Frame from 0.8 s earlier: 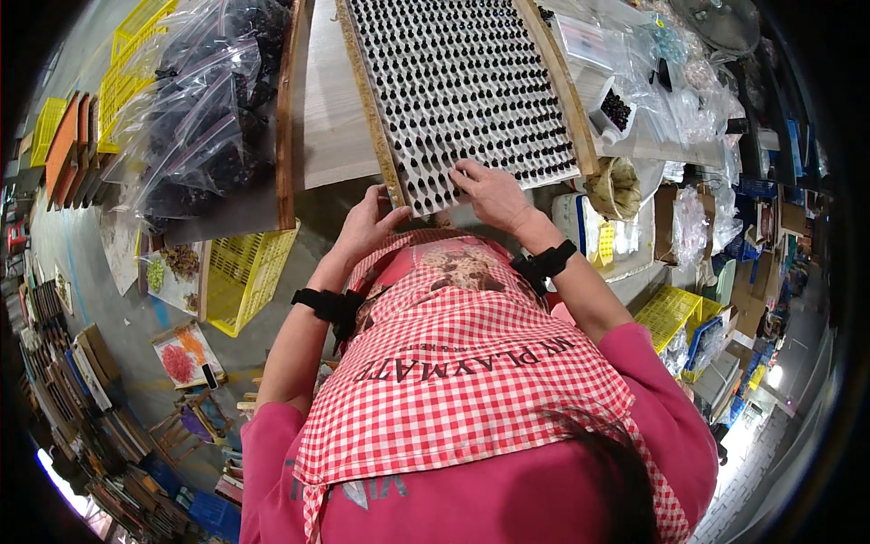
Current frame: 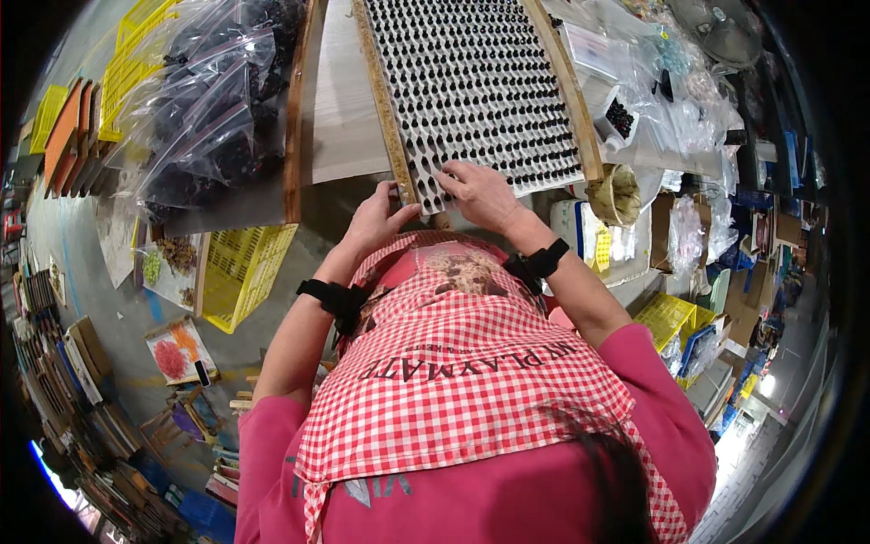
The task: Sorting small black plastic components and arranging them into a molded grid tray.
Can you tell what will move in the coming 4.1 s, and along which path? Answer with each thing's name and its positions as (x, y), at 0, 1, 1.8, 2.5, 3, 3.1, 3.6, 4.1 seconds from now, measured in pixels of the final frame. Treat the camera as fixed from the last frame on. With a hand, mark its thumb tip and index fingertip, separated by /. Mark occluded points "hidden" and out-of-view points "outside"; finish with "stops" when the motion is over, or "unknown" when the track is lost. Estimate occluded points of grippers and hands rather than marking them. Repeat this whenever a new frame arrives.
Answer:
left hand: (413, 208)/(395, 189) (413, 209)/(392, 189) (420, 199)/(392, 172) (408, 205)/(393, 172) (404, 219)/(387, 185) (402, 220)/(384, 187) (415, 237)/(402, 236) (417, 217)/(409, 217)
right hand: (457, 195)/(441, 176) (425, 213)/(423, 200) (429, 209)/(428, 197) (429, 210)/(432, 199) (434, 220)/(431, 207) (434, 223)/(431, 209) stops

